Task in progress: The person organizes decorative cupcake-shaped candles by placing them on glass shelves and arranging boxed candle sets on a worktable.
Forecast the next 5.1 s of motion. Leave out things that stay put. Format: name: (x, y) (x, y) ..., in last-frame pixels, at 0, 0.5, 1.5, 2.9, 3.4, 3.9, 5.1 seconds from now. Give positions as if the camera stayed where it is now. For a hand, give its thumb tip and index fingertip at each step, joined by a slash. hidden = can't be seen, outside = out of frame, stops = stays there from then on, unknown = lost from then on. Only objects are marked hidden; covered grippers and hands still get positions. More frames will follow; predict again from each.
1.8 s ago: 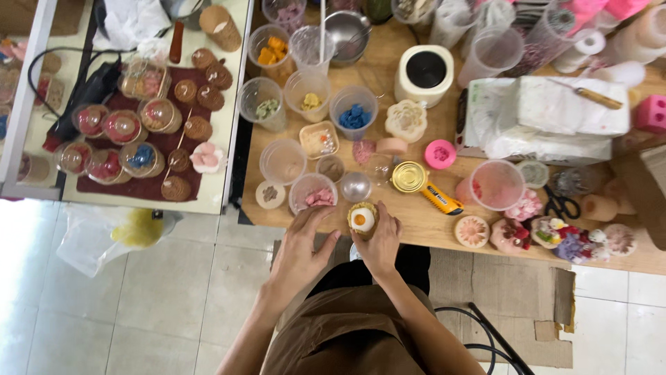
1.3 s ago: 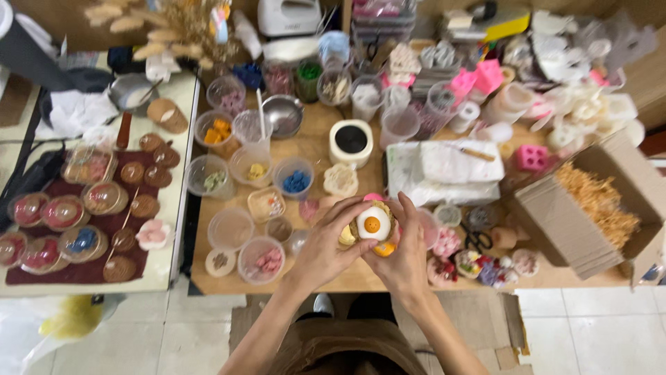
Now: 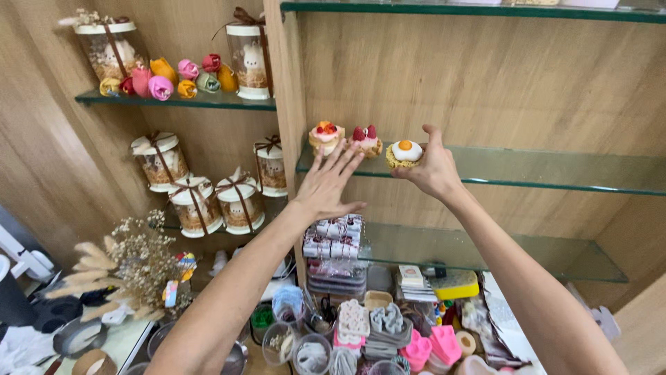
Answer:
fried-egg topped yellow candle: (405, 153) (395, 142) (402, 134) stops
left hand: (362, 206)/(358, 151) (378, 193)/(371, 147) (336, 216)/(322, 173) outside outside outside outside
right hand: (394, 175)/(429, 125) (387, 157)/(416, 120) (382, 174)/(398, 154) unknown

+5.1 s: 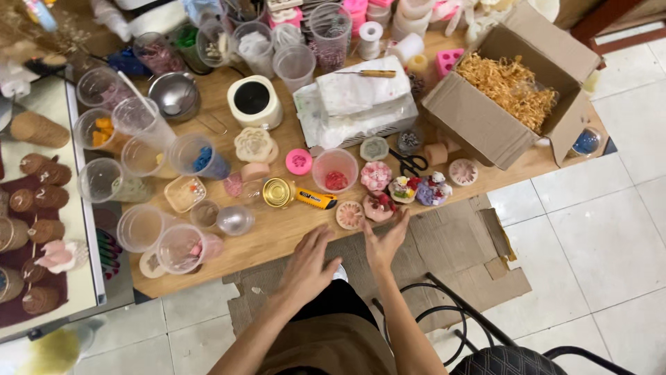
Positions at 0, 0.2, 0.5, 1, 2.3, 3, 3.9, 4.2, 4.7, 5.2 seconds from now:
chocolate cupcake candle with pink icing: (379, 206) (382, 203) (384, 205) (389, 208) outside outside outside stops
round peach flower mold: (350, 215) (350, 215) (356, 214) (338, 225) hidden hidden hidden (349, 212) stops
left hand: (341, 259)/(332, 231) (353, 238)/(352, 204) (354, 232)/(359, 200) (344, 255)/(336, 215) outside outside (291, 89)/(283, 103) (335, 163)/(330, 154) (366, 212)/(362, 200) (362, 220)/(359, 212)
right hand: (364, 221)/(409, 208) (365, 218)/(408, 209) (365, 215)/(407, 208) (371, 214)/(413, 209) outside outside outside (423, 110)/(419, 112) (409, 211)/(451, 185) (408, 200)/(407, 157)

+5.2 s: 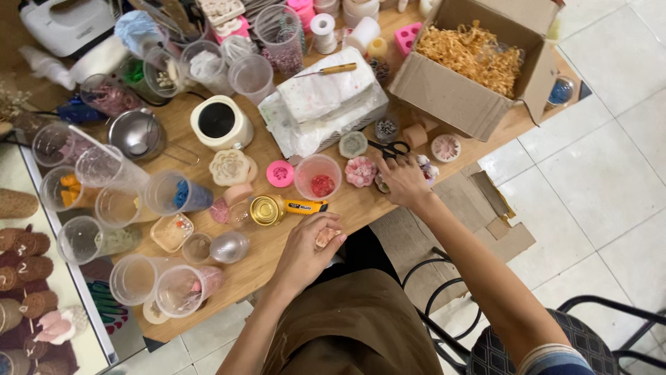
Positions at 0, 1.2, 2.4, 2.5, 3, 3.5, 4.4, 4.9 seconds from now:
tree-stump candle with bear and flowers: (383, 181) outside outside outside outside outside stops
left hand: (342, 237)/(338, 229) (318, 6)/outside outside outside outside outside outside (269, 156)/(228, 133)
right hand: (389, 195)/(380, 154) outside outside outside outside outside outside (433, 78)/(431, 77)

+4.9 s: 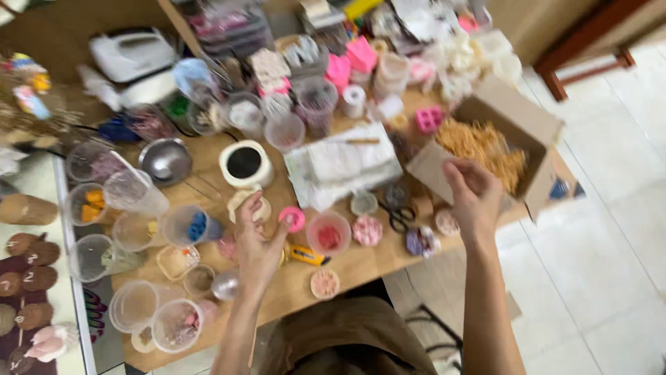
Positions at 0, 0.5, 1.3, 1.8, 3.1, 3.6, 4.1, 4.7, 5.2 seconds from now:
purple cupcake candle with two bears: (420, 242) (420, 242) (431, 250) (435, 159) outside outside stops
left hand: (290, 217)/(257, 191) (320, 275)/(301, 243) (319, 282)/(306, 254) (334, 159)/(319, 129) outside outside (309, 78)/(275, 28) (317, 271)/(300, 237) (286, 285)/(270, 254)
right hand: (447, 170)/(445, 167) (405, 253)/(462, 241) (414, 256)/(456, 238) (411, 189)/(460, 134) outside outside (382, 52)/(376, 56) (385, 252)/(409, 224) (365, 237)/(396, 211)

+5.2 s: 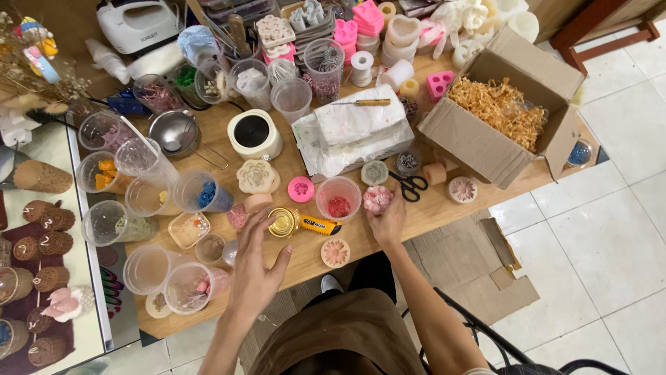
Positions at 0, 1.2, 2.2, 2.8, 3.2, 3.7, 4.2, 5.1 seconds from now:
pink cupcake candle with pink and white topping: (377, 200) outside outside stops
left hand: (288, 247)/(272, 216) outside outside (233, 309)/(214, 298) outside outside outside outside
right hand: (368, 210)/(399, 183) outside outside (345, 165)/(351, 176) (283, 269)/(300, 282) (149, 315)/(148, 301) (49, 333)/(49, 316) outside/(5, 349)

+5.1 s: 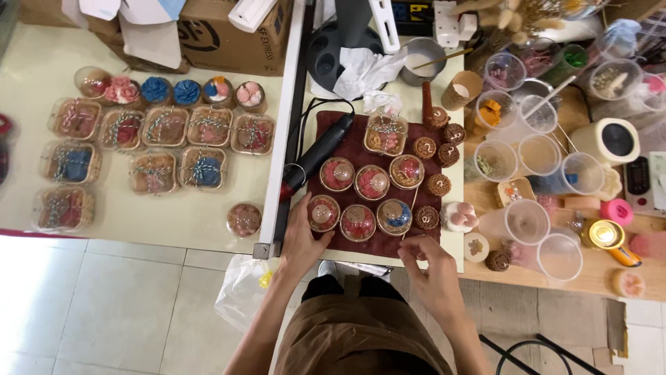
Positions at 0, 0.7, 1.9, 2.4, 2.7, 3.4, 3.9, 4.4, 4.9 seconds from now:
white cupcake candle with pink strawberries: (460, 216) (460, 216) (624, 333) outside outside outside outside outside outside
left hand: (331, 232)/(308, 192) (327, 242)/(293, 204) (596, 298)/(623, 309) outside outside outside outside outside outside
right hand: (401, 252)/(404, 244) (444, 238)/(495, 201) (616, 367)/outside outside outside outside outside outside outside

